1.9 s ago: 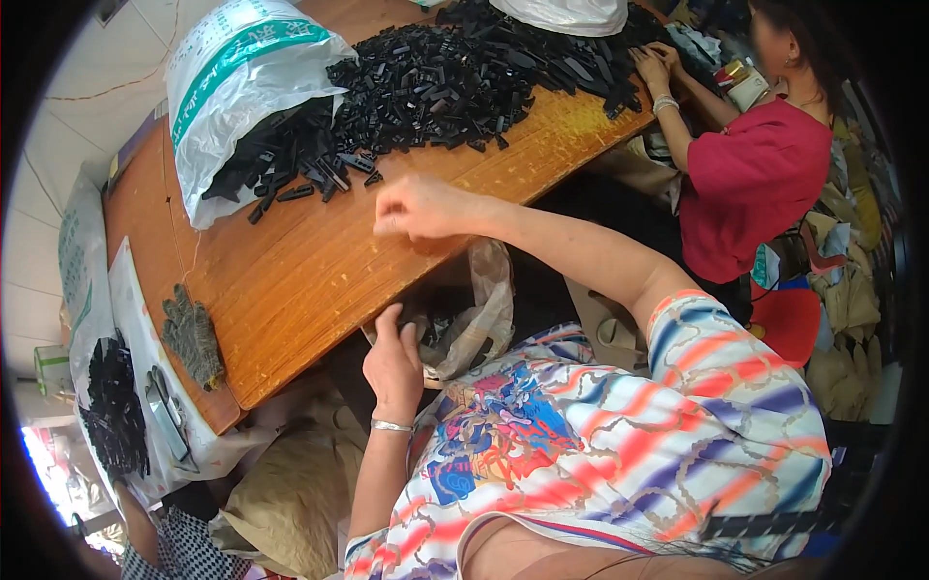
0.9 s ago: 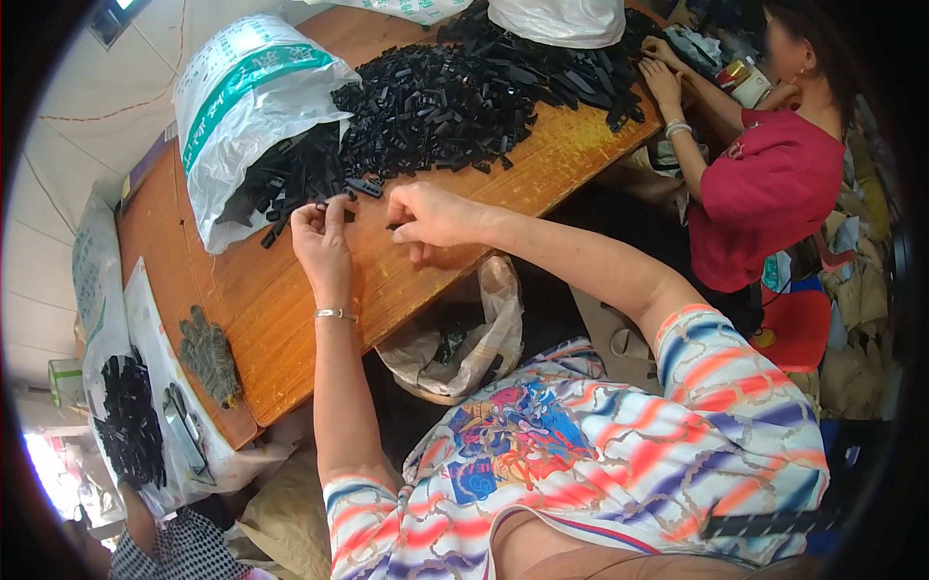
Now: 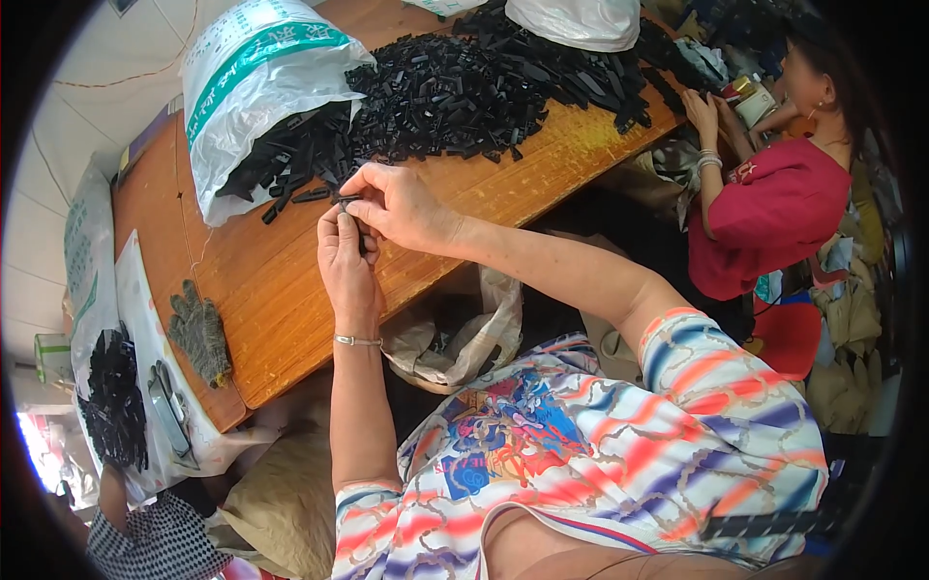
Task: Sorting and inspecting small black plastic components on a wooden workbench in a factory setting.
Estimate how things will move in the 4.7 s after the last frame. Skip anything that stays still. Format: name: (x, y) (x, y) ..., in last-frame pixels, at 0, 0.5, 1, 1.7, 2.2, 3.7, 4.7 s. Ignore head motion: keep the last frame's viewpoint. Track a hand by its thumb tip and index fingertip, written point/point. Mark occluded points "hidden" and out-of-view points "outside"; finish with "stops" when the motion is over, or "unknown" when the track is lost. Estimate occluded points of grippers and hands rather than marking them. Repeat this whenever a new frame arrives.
long black plastic shell: (359, 235) (363, 241) (358, 218) (405, 304) hidden hidden hidden
small black plastic clip: (348, 199) (352, 218) (359, 185) hidden hidden hidden hidden
left hand: (342, 210)/(355, 205) (341, 218)/(360, 228) (343, 196)/(358, 196) (404, 313)/(399, 298) (376, 265)/(374, 251) (336, 219)/(351, 211) (336, 221)/(357, 233)
right hand: (352, 202)/(351, 195) (364, 227)/(367, 212) (361, 188)/(362, 174) (390, 246)/(411, 251) (385, 167)/(383, 167) (348, 199)/(346, 198) (359, 229)/(364, 212)

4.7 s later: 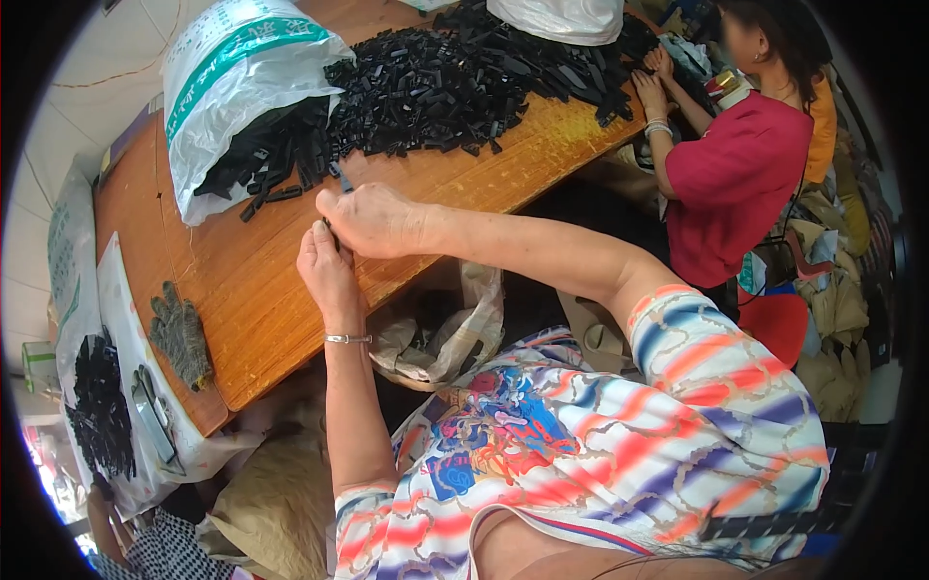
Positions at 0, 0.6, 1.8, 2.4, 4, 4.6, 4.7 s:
long black plastic shell: hidden hidden (334, 178) (336, 223) (345, 238) stops
small black plastic clip: hidden hidden (383, 176) (335, 196) hidden (349, 209) (354, 214)
left hand: (313, 218)/(335, 230) (322, 222)/(330, 208) (347, 182)/(327, 179) (314, 204)/(334, 195) (329, 217)/(345, 231) (335, 225)/(344, 215) (340, 225)/(347, 211)
right hand: (337, 225)/(341, 207) (340, 199)/(343, 209) (383, 177)/(389, 165) (344, 191)/(339, 190) (349, 226)/(351, 212) (342, 197)/(351, 210) (344, 200)/(352, 213)

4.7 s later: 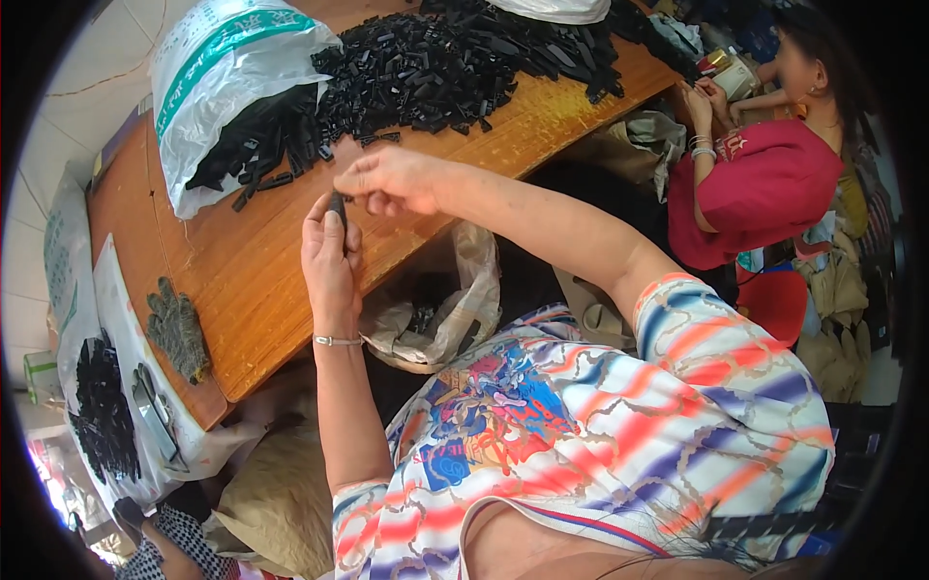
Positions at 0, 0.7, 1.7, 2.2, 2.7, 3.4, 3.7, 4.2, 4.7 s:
long black plastic shell: hidden hidden (291, 205) (308, 216) (323, 228) (330, 228) (352, 248) hidden hidden
small black plastic clip: hidden hidden (328, 192) (297, 183) (307, 197) (325, 206) (342, 215) hidden hidden
left hand: (331, 209)/(338, 195) (398, 314)/(390, 278) (301, 203)/(290, 195) (295, 206)/(316, 199) (302, 209)/(325, 215) (308, 206)/(328, 195) (315, 221)/(339, 200) (403, 306)/(395, 286) (278, 204)/(276, 189)
right hand: (335, 184)/(343, 196) (386, 144)/(391, 136) (335, 190)/(333, 184) (306, 181)/(306, 175) (311, 196)/(311, 183) (323, 191)/(328, 204) (332, 223)/(346, 226) (318, 167)/(326, 148) (361, 145)/(362, 138)

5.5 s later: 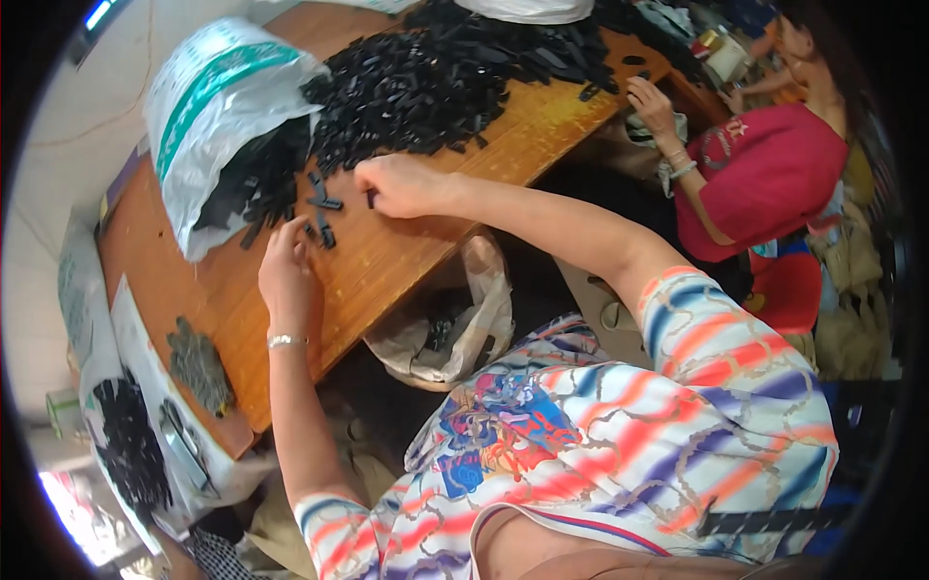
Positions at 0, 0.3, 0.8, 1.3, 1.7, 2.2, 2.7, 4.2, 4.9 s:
long black plastic shell: (311, 232) (316, 243) (307, 245) (311, 261) (319, 265) (322, 263) (325, 264) hidden hidden
small black plastic clip: (370, 199) (379, 213) (372, 214) (330, 227) (314, 227) (315, 233) (316, 249) hidden hidden
small black plastic clip: hidden hidden hidden hidden hidden hidden hidden (355, 172) (348, 214)
left hand: (299, 246)/(304, 225) (302, 250)/(306, 236) (320, 248)/(310, 237) (292, 252)/(313, 231) (301, 250)/(322, 245) (302, 246)/(322, 247) (306, 249)/(324, 260) (399, 322)/(394, 313) (337, 239)/(323, 238)
right hand: (377, 194)/(366, 189) (389, 207)/(378, 200) (381, 216)/(372, 209) (331, 226)/(326, 225) (311, 230)/(307, 223) (319, 234)/(313, 223) (325, 255)/(331, 238) (355, 176)/(368, 166) (353, 214)/(355, 213)

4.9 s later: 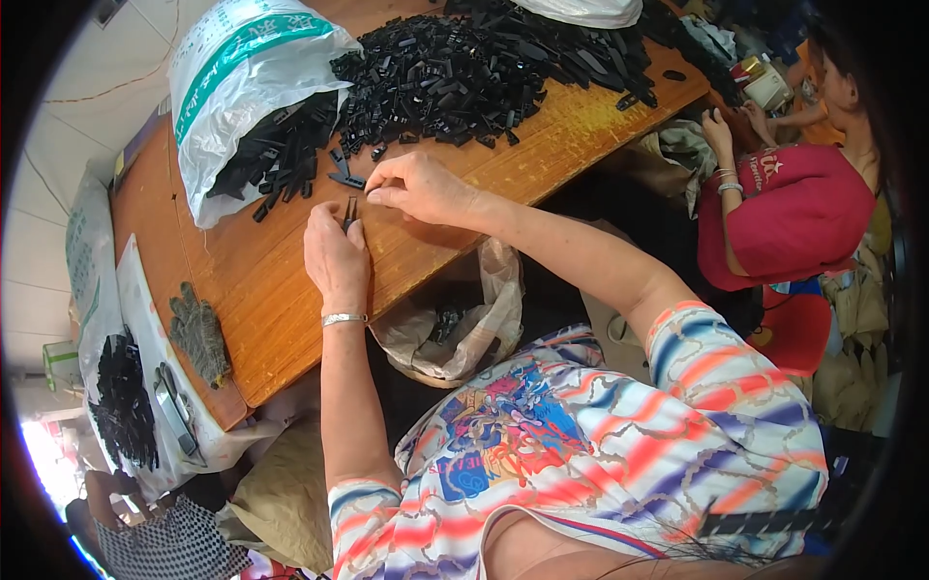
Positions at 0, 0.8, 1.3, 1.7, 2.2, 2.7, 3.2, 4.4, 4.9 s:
long black plastic shell: (350, 216) (350, 229) (349, 237) (354, 248) (355, 240) (353, 238) (369, 252) hidden hidden
small black plastic clip: (369, 194) (344, 200) (345, 199) (350, 214) (351, 227) (345, 225) hidden hidden hidden
left hand: (355, 218)/(340, 215) (336, 225)/(343, 206) (337, 226)/(346, 212) (336, 232)/(350, 221) (344, 235)/(356, 235) (333, 227)/(349, 232) (357, 249)/(364, 232) (341, 189)/(341, 171) (339, 197)/(338, 183)
right hand: (374, 195)/(377, 194) (352, 204)/(351, 195) (350, 203)/(347, 191) (352, 216)/(355, 204) (360, 231)/(363, 216) (359, 231)/(360, 214) (364, 223)/(368, 232) (395, 183)/(391, 178) (366, 191)/(361, 175)

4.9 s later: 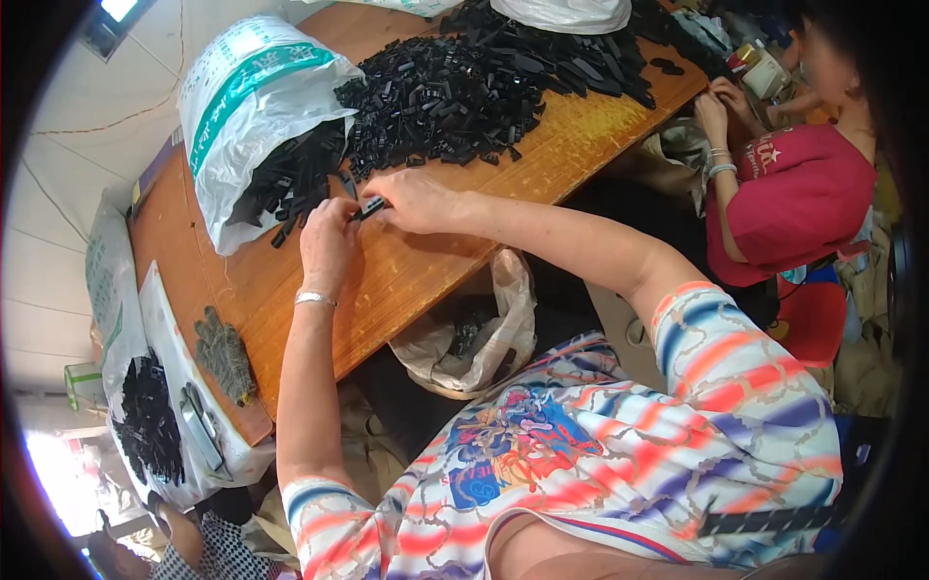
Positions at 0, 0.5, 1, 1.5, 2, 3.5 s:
long black plastic shell: (369, 209) (376, 220) (361, 246) (368, 259) hidden hidden
small black plastic clip: hidden hidden (366, 208) (368, 229) (369, 243) hidden
left hand: (353, 220)/(351, 207) (370, 220)/(368, 210) (354, 232)/(365, 225) (360, 237)/(369, 234) (356, 235)/(369, 251) (370, 262)/(377, 249)
right hand: (378, 213)/(372, 198) (377, 237)/(382, 238) (373, 208)/(367, 207) (371, 230)/(371, 218) (377, 251)/(379, 234) (414, 175)/(405, 170)

